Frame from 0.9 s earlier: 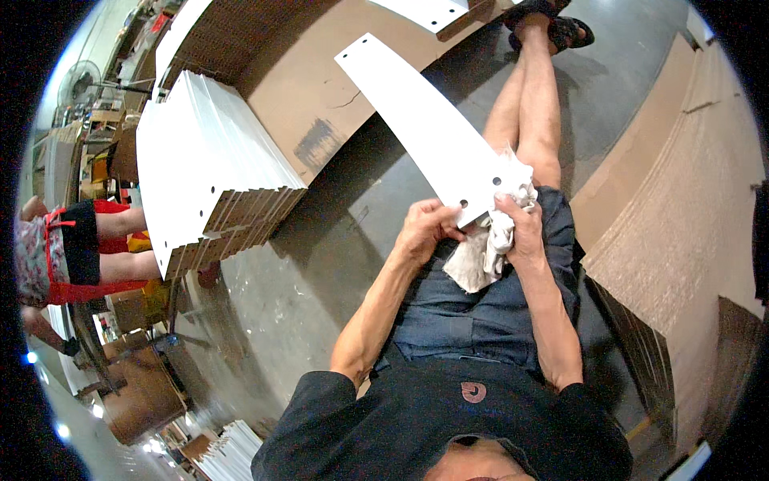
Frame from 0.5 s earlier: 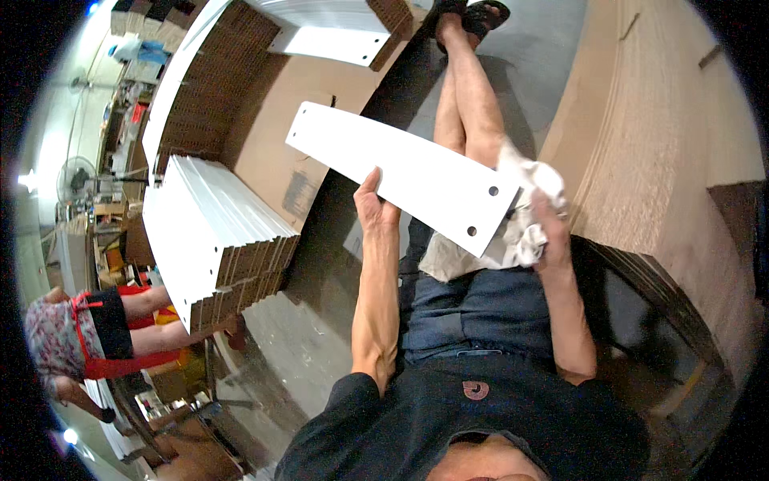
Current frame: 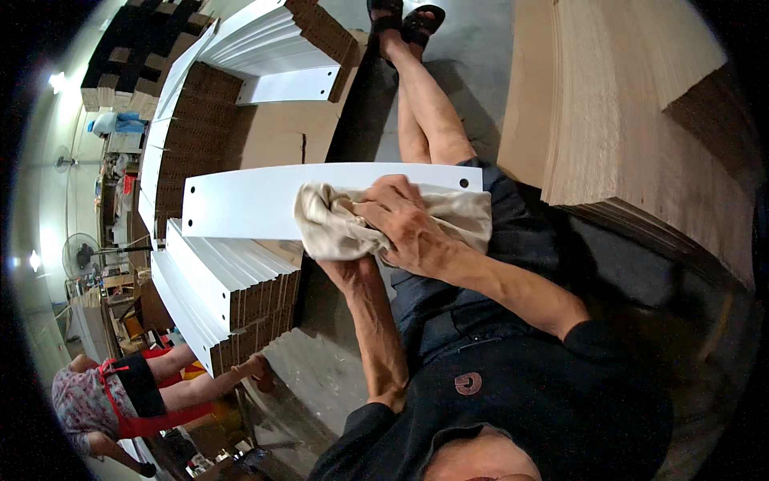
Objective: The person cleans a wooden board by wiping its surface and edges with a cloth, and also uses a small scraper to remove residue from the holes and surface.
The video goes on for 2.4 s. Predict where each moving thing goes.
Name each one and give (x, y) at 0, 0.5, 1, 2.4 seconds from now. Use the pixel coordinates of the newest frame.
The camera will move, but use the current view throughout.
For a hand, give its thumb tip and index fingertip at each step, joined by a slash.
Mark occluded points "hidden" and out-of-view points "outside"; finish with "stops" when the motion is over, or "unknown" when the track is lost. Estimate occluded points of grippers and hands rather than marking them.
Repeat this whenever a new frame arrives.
white wooden board with holes: (330, 192) (314, 235) (328, 166) (342, 206)
off-white cloth rag: (348, 225) (494, 169) (266, 177) (493, 229)
left hand: (322, 217)/(330, 196) (303, 246)/(300, 237) (397, 236)/(383, 219) (323, 217)/(320, 207)
right hand: (379, 232)/(369, 208) (504, 143)/(501, 120) (301, 215)/(268, 207) (485, 255)/(475, 220)

